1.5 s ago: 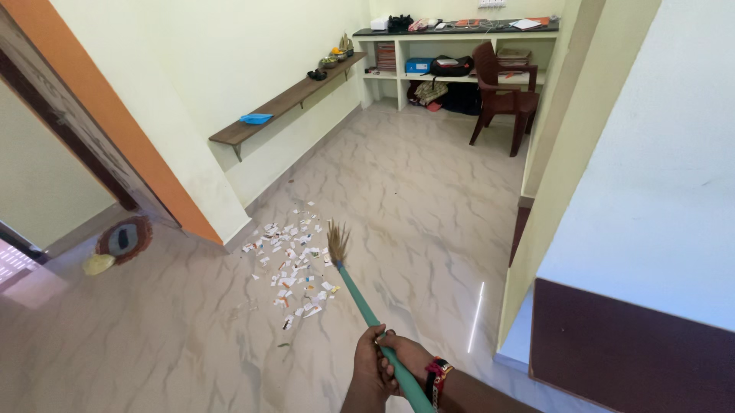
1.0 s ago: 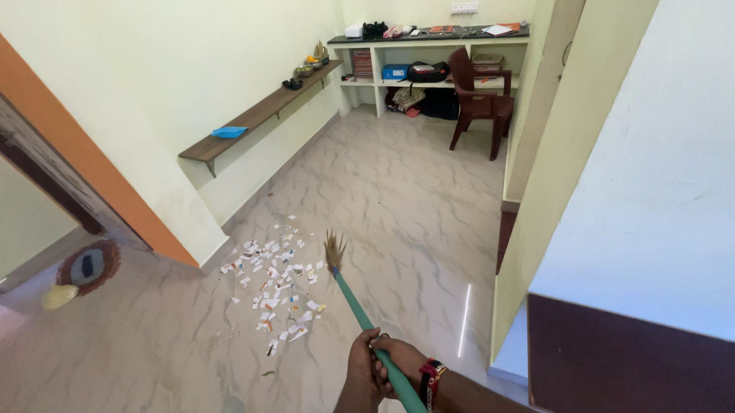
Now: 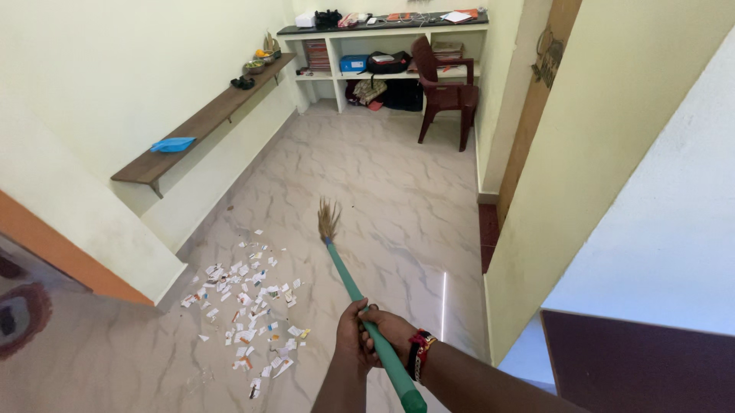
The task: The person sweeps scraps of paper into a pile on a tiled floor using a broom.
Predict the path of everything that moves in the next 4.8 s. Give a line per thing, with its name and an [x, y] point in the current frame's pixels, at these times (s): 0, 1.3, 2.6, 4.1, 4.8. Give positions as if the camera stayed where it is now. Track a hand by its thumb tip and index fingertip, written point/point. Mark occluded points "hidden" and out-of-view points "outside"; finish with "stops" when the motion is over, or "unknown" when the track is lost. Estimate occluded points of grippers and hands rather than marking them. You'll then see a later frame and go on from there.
green-handled grass broom: [351, 287] [341, 209] [319, 159] [321, 147] [335, 136]
left hand: [362, 298]/[372, 309] [345, 211]/[358, 213] [325, 163]/[337, 165] [328, 149]/[334, 151] [342, 139]/[347, 142]
right hand: [361, 312]/[364, 328] [343, 216]/[346, 228] [321, 166]/[322, 172] [327, 157]/[331, 161] [344, 141]/[348, 143]

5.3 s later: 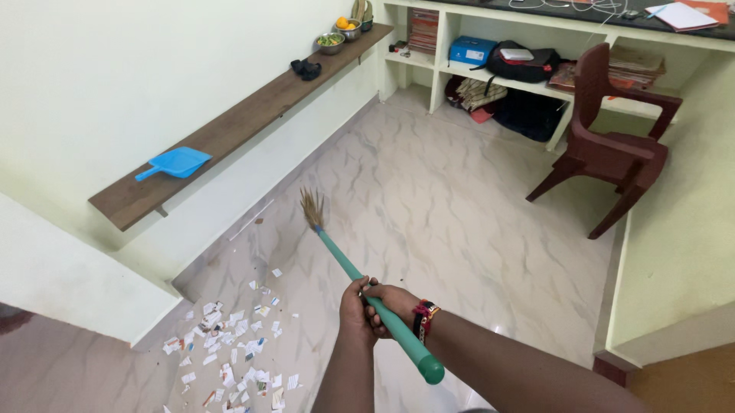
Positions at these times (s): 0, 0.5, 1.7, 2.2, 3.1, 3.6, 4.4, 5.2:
green-handled grass broom: [350, 271] [342, 249] [308, 235] [303, 215] [310, 201] [356, 190] [372, 221] [383, 324]
paper scraps: [232, 346] [232, 346] [232, 346] [232, 346] [232, 346] [232, 346] [232, 346] [280, 311]
left hand: [364, 278]/[374, 285] [352, 253]/[362, 260] [327, 237]/[327, 237] [317, 216]/[318, 215] [300, 233]/[294, 229] [351, 230]/[353, 223] [384, 220]/[386, 224] [398, 317]/[401, 316]
right hand: [366, 289]/[371, 305] [357, 262]/[365, 274] [348, 240]/[340, 250] [330, 223]/[338, 231] [324, 212]/[334, 214] [366, 200]/[377, 198] [385, 228]/[399, 237] [403, 317]/[422, 321]

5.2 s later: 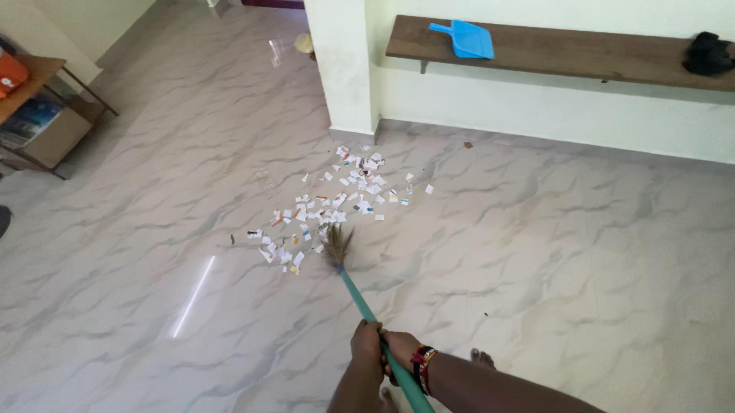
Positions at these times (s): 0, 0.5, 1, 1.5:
green-handled grass broom: [364, 310] [361, 325] [343, 317] [292, 346]
left hand: [378, 324]/[381, 327] [371, 338]/[373, 336] [360, 336]/[350, 329] [315, 359]/[312, 353]
right hand: [381, 329]/[383, 353] [373, 339]/[374, 365] [365, 336]/[367, 362] [323, 356]/[332, 379]

